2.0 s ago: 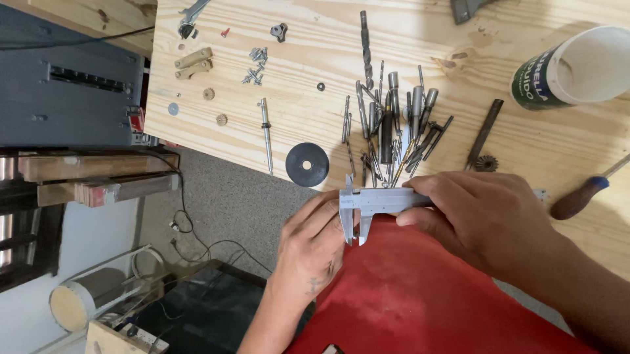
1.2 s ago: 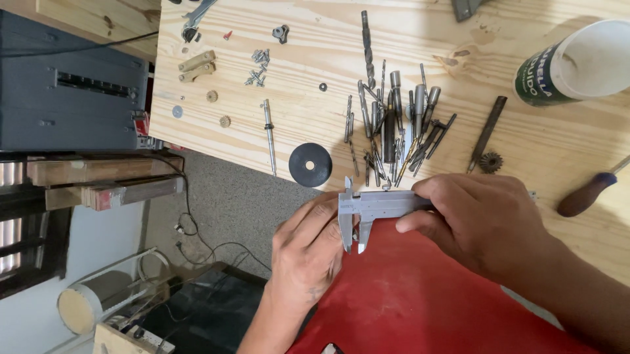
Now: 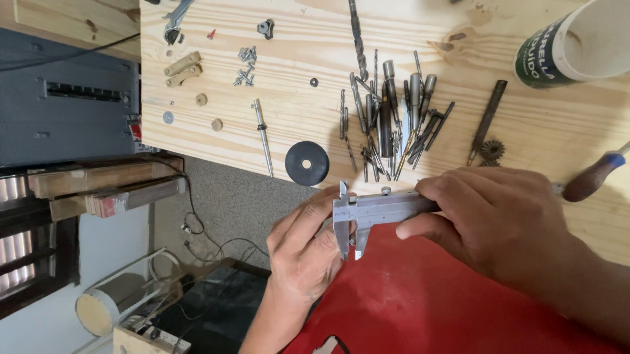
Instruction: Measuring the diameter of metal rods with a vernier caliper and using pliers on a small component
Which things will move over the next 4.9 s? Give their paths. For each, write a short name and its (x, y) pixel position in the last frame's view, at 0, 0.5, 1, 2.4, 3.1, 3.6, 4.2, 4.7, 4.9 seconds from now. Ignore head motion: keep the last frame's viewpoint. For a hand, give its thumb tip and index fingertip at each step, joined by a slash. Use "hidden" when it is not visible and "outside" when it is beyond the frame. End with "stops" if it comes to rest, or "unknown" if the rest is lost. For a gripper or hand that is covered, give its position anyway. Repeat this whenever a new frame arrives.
steel vernier caliper: (398, 206) (395, 210) (395, 221) (451, 184) (462, 188) (457, 180) stops
left hand: (355, 220)/(356, 213) (353, 228)/(356, 210) (353, 226)/(356, 211) (358, 178)/(354, 186) (359, 160)/(358, 156) (362, 165)/(355, 160) (369, 170)/(362, 177) (366, 168)/(366, 180) (369, 175)/(367, 177)
right hand: (399, 230)/(428, 198) (398, 235)/(427, 196) (399, 245)/(421, 194) (447, 197)/(475, 205) (457, 200)/(474, 195) (452, 194)/(472, 190) (448, 196)/(466, 188) stops

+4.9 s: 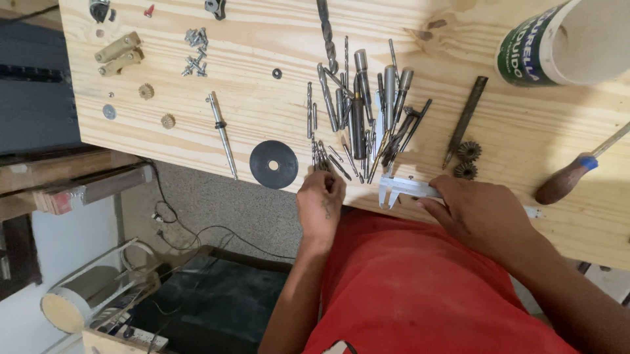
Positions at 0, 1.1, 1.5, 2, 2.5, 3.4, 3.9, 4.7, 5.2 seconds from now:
steel vernier caliper: (427, 190) (430, 192) (402, 238) (394, 279) (388, 306) (379, 316) (379, 320) (379, 311) (378, 306)
slim steel drill bit: hidden (359, 232) (353, 289) (345, 339) (332, 349) outside outside (323, 345) (323, 343)
left hand: (340, 178)/(337, 180) (360, 236)/(371, 224) (335, 281)/(360, 264) (347, 325)/(353, 310) (335, 346)/(348, 315) (339, 339)/(340, 311) (336, 341)/(341, 309) (347, 320)/(337, 299) (342, 319)/(335, 297)
right hand: (425, 206)/(438, 192) (429, 202)/(427, 180) (405, 258)/(411, 227) (396, 306)/(398, 253) (383, 333)/(402, 271) (385, 352)/(409, 284) (380, 351)/(409, 288) (378, 337)/(395, 270) (375, 330)/(411, 276)

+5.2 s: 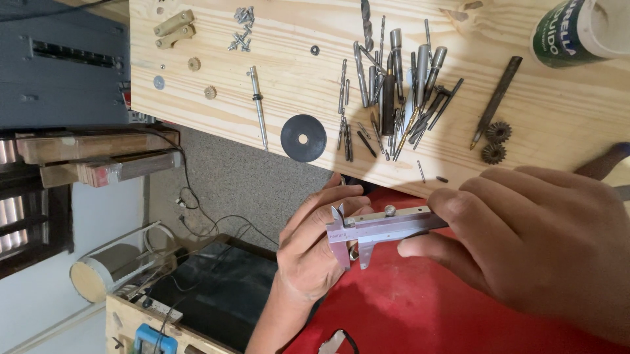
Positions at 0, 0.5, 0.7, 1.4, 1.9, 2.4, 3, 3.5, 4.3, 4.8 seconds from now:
steel vernier caliper: (408, 224) (407, 224) (406, 224) (407, 216) (416, 212) (444, 218) (451, 213) (437, 193) (404, 224) (396, 233)
slim steel drill bit: (353, 252) (352, 252) (353, 252) (354, 243) (344, 190) (329, 69) (336, 138) (343, 216) (324, 268) (312, 281)
slim steel twist drill bit: (343, 86) (343, 86) (343, 86) (343, 86) (343, 86) (345, 81) (321, 76) (369, 208) (349, 225) (342, 228)
left hand: (373, 232)/(367, 212) (373, 233)/(367, 215) (372, 235)/(367, 214) (365, 235)/(366, 216) (347, 200)/(356, 189) (351, 66)/(339, 80) (321, 79)/(321, 78) (379, 218)/(382, 207) (358, 243)/(357, 241) (347, 246)/(345, 247)
right hand: (403, 245)/(441, 197) (407, 253)/(441, 206) (406, 255)/(434, 201) (405, 237)/(416, 187) (411, 226)/(431, 222) (436, 234)/(454, 230) (446, 226)/(458, 225) (432, 206)/(431, 179) (407, 249)/(422, 214) (395, 257)/(424, 220)

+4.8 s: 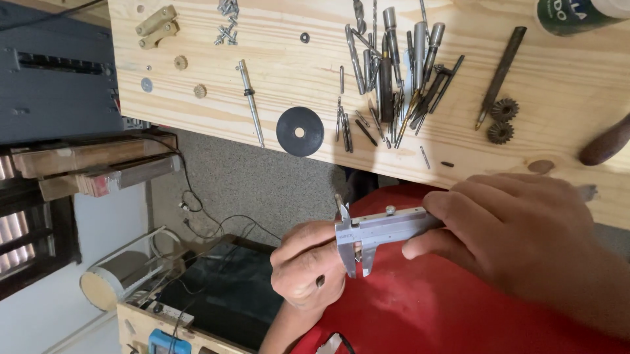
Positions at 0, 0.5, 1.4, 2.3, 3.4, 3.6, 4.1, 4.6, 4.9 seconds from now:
steel vernier caliper: (406, 224) (403, 239) (404, 240) (397, 240) (394, 233) (393, 234) (393, 236) (396, 232) (395, 225)
slim steel drill bit: (320, 281) (311, 305) (311, 303) (306, 309) (303, 298) (303, 300) (303, 302) (306, 299) (305, 295)
slim steel twist drill bit: (348, 224) (337, 235) (343, 229) (335, 225) (333, 214) (332, 217) (332, 221) (336, 218) (336, 213)
left hand: (354, 242)/(352, 243) (337, 270)/(341, 264) (334, 266)/(340, 261) (335, 264)/(338, 253) (335, 254)/(335, 250) (335, 253)/(338, 252) (336, 252)/(336, 253) (339, 251)/(337, 252) (339, 241)/(333, 255)
right hand: (407, 250)/(434, 209) (405, 262)/(433, 219) (403, 270)/(435, 222) (394, 269)/(433, 227) (395, 261)/(433, 217) (393, 262)/(434, 219) (393, 263)/(434, 221) (397, 260)/(433, 214) (394, 253)/(423, 198)

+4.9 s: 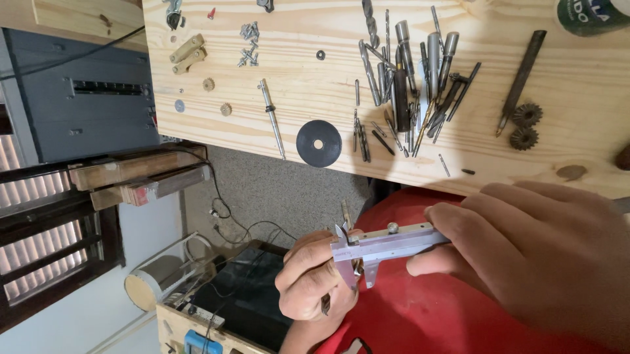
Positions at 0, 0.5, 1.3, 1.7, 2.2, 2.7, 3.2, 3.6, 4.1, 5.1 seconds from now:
steel vernier caliper: (411, 239) (408, 238) (406, 234) (419, 224) (415, 241) (415, 235) (423, 235) (447, 221) (498, 179) (486, 185)
slim steel drill bit: (326, 305) (322, 299) (321, 286) (341, 238) (353, 210) (369, 204) (342, 128) (341, 87) (334, 91) (343, 101)
slim steel twist drill bit: (350, 230) (347, 226) (346, 225) (359, 216) (367, 210) (372, 209) (346, 125) (343, 91) (342, 98) (347, 98)
left hand: (357, 253)/(352, 267) (353, 249)/(351, 255) (349, 245)/(342, 247) (375, 220)/(372, 218) (346, 192)/(358, 194) (375, 205)/(378, 199) (344, 137)/(346, 147) (343, 99)/(339, 93) (343, 101)/(333, 100) (412, 115)/(403, 110)
right hand: (410, 267)/(438, 212) (411, 267)/(438, 213) (416, 267)/(421, 213) (422, 247)/(431, 227) (419, 256)/(432, 250) (419, 249)/(437, 245) (427, 251)/(442, 244) (449, 235)/(448, 230) (486, 183)/(490, 186) (482, 199)/(488, 192)

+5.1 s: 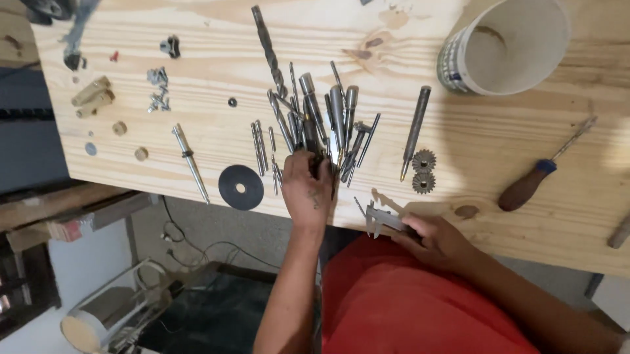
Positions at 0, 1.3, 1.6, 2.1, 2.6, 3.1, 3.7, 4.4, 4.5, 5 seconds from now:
steel vernier caliper: (396, 223) (402, 221) (401, 221) (399, 221) (398, 222) (398, 223) (391, 229) (403, 200) (397, 204) (375, 264)
thick steel drill bit: (282, 120) (282, 120) (282, 120) (277, 119) (263, 126) stops
small steel drill bit: hidden hidden hidden hidden hidden (326, 218) (327, 220) (328, 223) (334, 244) (321, 315)
left hand: (324, 159)/(314, 155) (319, 167)/(308, 164) (331, 163)/(319, 157) (283, 157)/(269, 147) (308, 175)/(298, 162) (325, 223)/(333, 210) (345, 190)/(339, 181) (332, 225)/(337, 219) (340, 252)/(341, 246) (303, 308)/(323, 303)
right hand: (392, 238)/(399, 229) (398, 234)/(406, 224) (393, 234)/(404, 222) (392, 232)/(402, 224) (394, 233)/(403, 228) (392, 235)/(402, 228) (391, 240)/(399, 226) (410, 215)/(397, 194) (404, 218)/(397, 197) (388, 289)/(393, 239)

